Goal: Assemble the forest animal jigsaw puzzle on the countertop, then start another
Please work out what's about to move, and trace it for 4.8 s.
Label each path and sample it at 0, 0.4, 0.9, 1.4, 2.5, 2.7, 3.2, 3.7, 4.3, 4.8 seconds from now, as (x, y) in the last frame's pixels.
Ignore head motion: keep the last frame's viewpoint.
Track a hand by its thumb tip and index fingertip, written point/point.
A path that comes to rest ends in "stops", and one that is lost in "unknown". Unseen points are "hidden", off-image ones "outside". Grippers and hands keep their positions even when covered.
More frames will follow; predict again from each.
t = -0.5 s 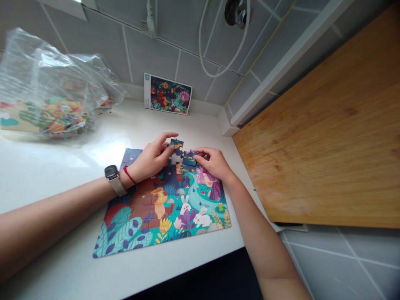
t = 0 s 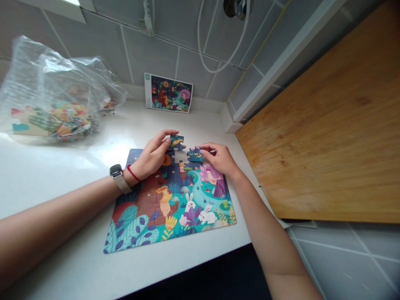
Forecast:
dark blue jigsaw piece with yellow pattern: (177, 142) (174, 140) (175, 141) (174, 154) stops
blue jigsaw piece with yellow and purple marks: (195, 155) (201, 157) (198, 180) (198, 180) (198, 180) (198, 180) (198, 180) (198, 180) (193, 174) (193, 166)
dark teal jigsaw piece: hidden (193, 157) (193, 157) (193, 157) (195, 154) (204, 145) (202, 151) (220, 142) (222, 142) (225, 142)
left hand: (175, 137)/(180, 134) (172, 137)/(175, 131) (173, 139)/(176, 133) (177, 137)/(183, 149) (148, 120)/(169, 136) (149, 120)/(169, 136) (154, 123)/(172, 141) (195, 176)/(190, 175) (194, 182)/(198, 166) (189, 175)/(195, 158)
right hand: (200, 151)/(196, 148) (202, 150)/(202, 152) (202, 153)/(199, 149) (201, 153)/(197, 149) (197, 152)/(197, 150) (206, 143)/(209, 142) (205, 146)/(208, 143) (222, 137)/(226, 138) (213, 143)/(210, 141) (194, 179)/(188, 160)

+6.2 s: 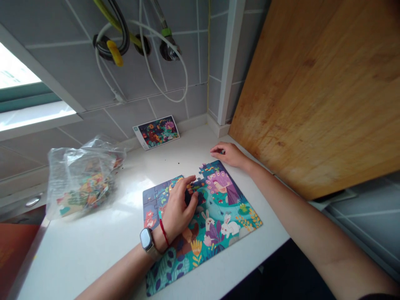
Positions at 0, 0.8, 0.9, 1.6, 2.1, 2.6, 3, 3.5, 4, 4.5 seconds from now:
dark blue jigsaw piece with yellow pattern: (176, 182) (176, 182) (176, 182) (176, 182) (176, 182) (176, 182) (179, 181) (181, 179) (196, 173) (196, 173)
left hand: (195, 193)/(197, 180) (196, 193)/(202, 186) (196, 193)/(202, 186) (197, 192)/(203, 188) (199, 195)/(204, 186) (198, 195)/(201, 183) (182, 190)/(178, 173) (179, 185)/(178, 177) (194, 181)/(193, 171) (195, 181)/(198, 175)
right hand: (210, 155)/(210, 154) (205, 164)/(201, 161) (204, 163)/(203, 162) (206, 165)/(207, 164) (208, 164)/(206, 163) (210, 159)/(209, 161) (207, 170)/(208, 162) (207, 168)/(208, 162) (207, 167)/(207, 162) (201, 174)/(197, 172)

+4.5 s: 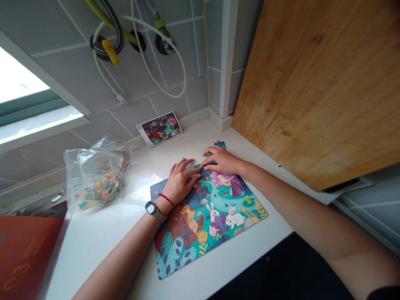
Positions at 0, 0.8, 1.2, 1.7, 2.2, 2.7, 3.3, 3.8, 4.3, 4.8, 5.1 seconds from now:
dark teal jigsaw piece: (219, 145) (219, 148) (198, 162) (186, 170) (198, 154) (196, 165) (197, 166) (198, 160) (204, 152) (203, 159) (202, 161)
left hand: (199, 175)/(201, 169) (161, 157)/(175, 159) (172, 158)/(183, 161) (152, 159)/(175, 159) (141, 157)/(168, 158) (122, 155)/(151, 158) (117, 163)/(147, 167) (100, 187)/(136, 185) (100, 185)/(135, 185) (101, 184)/(136, 184) (103, 183)/(137, 184)
right hand: (205, 168)/(200, 166) (214, 146)/(217, 141) (197, 160)/(200, 154) (186, 167)/(190, 164) (200, 152)/(202, 147) (201, 152)/(202, 148) (200, 169)/(196, 162) (201, 157)/(202, 153) (205, 150)/(210, 145) (201, 155)/(207, 149) (201, 157)/(206, 150)

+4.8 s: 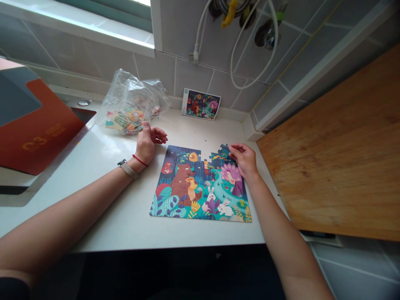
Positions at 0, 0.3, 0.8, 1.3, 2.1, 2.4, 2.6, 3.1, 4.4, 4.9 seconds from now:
dark teal jigsaw piece: (224, 152) (223, 152) (217, 157) (217, 157) (207, 154) (204, 155) (203, 155) (203, 155) hidden hidden
left hand: (144, 117)/(164, 136) (146, 118)/(164, 136) (147, 118)/(164, 137) (148, 118)/(165, 137) (150, 120)/(166, 138) (150, 120)/(166, 138) (172, 136)/(177, 146) (195, 177)/(201, 161) (193, 172)/(199, 160) (194, 177)/(200, 162)
right hand: (228, 147)/(232, 146) (227, 148)/(231, 146) (228, 147)/(228, 146) (223, 151)/(224, 148) (209, 160)/(201, 147) (208, 160)/(198, 156) (208, 160)/(201, 157) (208, 161)/(205, 151) (207, 160)/(205, 154) (208, 161)/(205, 158)

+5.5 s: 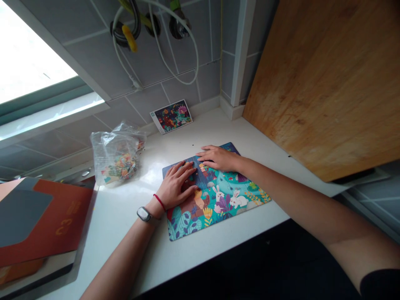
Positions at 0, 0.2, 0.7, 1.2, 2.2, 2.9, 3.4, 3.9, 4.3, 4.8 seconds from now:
left hand: (197, 187)/(197, 169) (196, 186)/(197, 170) (194, 178)/(190, 162) (197, 185)/(191, 168) (193, 172)/(191, 159) (209, 173)/(206, 157) (206, 176)/(199, 161) (200, 187)/(191, 170) (193, 188)/(184, 171) (195, 191)/(184, 172)
right hand: (203, 163)/(196, 162) (202, 163)/(196, 163) (211, 157)/(205, 157) (254, 227)/(242, 199) (245, 199)/(237, 188) (208, 168)/(204, 155) (206, 167)/(209, 152) (207, 173)/(211, 155) (210, 173)/(213, 155) (211, 173)/(213, 155)

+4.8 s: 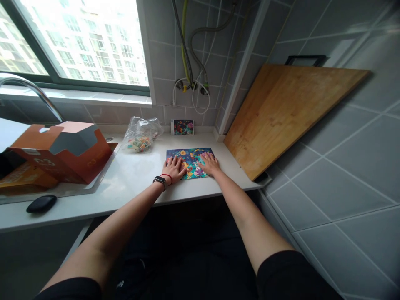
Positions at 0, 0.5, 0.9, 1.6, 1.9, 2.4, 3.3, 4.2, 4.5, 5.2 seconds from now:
left hand: (186, 168)/(181, 158) (186, 168)/(182, 158) (186, 168)/(181, 158) (186, 168)/(181, 158) (186, 168)/(181, 158) (188, 168)/(182, 159) (194, 167)/(193, 157) (171, 158)/(174, 160) (172, 158)/(175, 160) (165, 149)/(170, 151)
right hand: (197, 162)/(201, 155) (198, 163)/(201, 155) (198, 162)/(201, 155) (197, 163)/(201, 155) (197, 162)/(201, 154) (198, 163)/(201, 155) (199, 164)/(198, 158) (198, 158)/(195, 159) (162, 142)/(161, 140) (146, 126)/(149, 119)

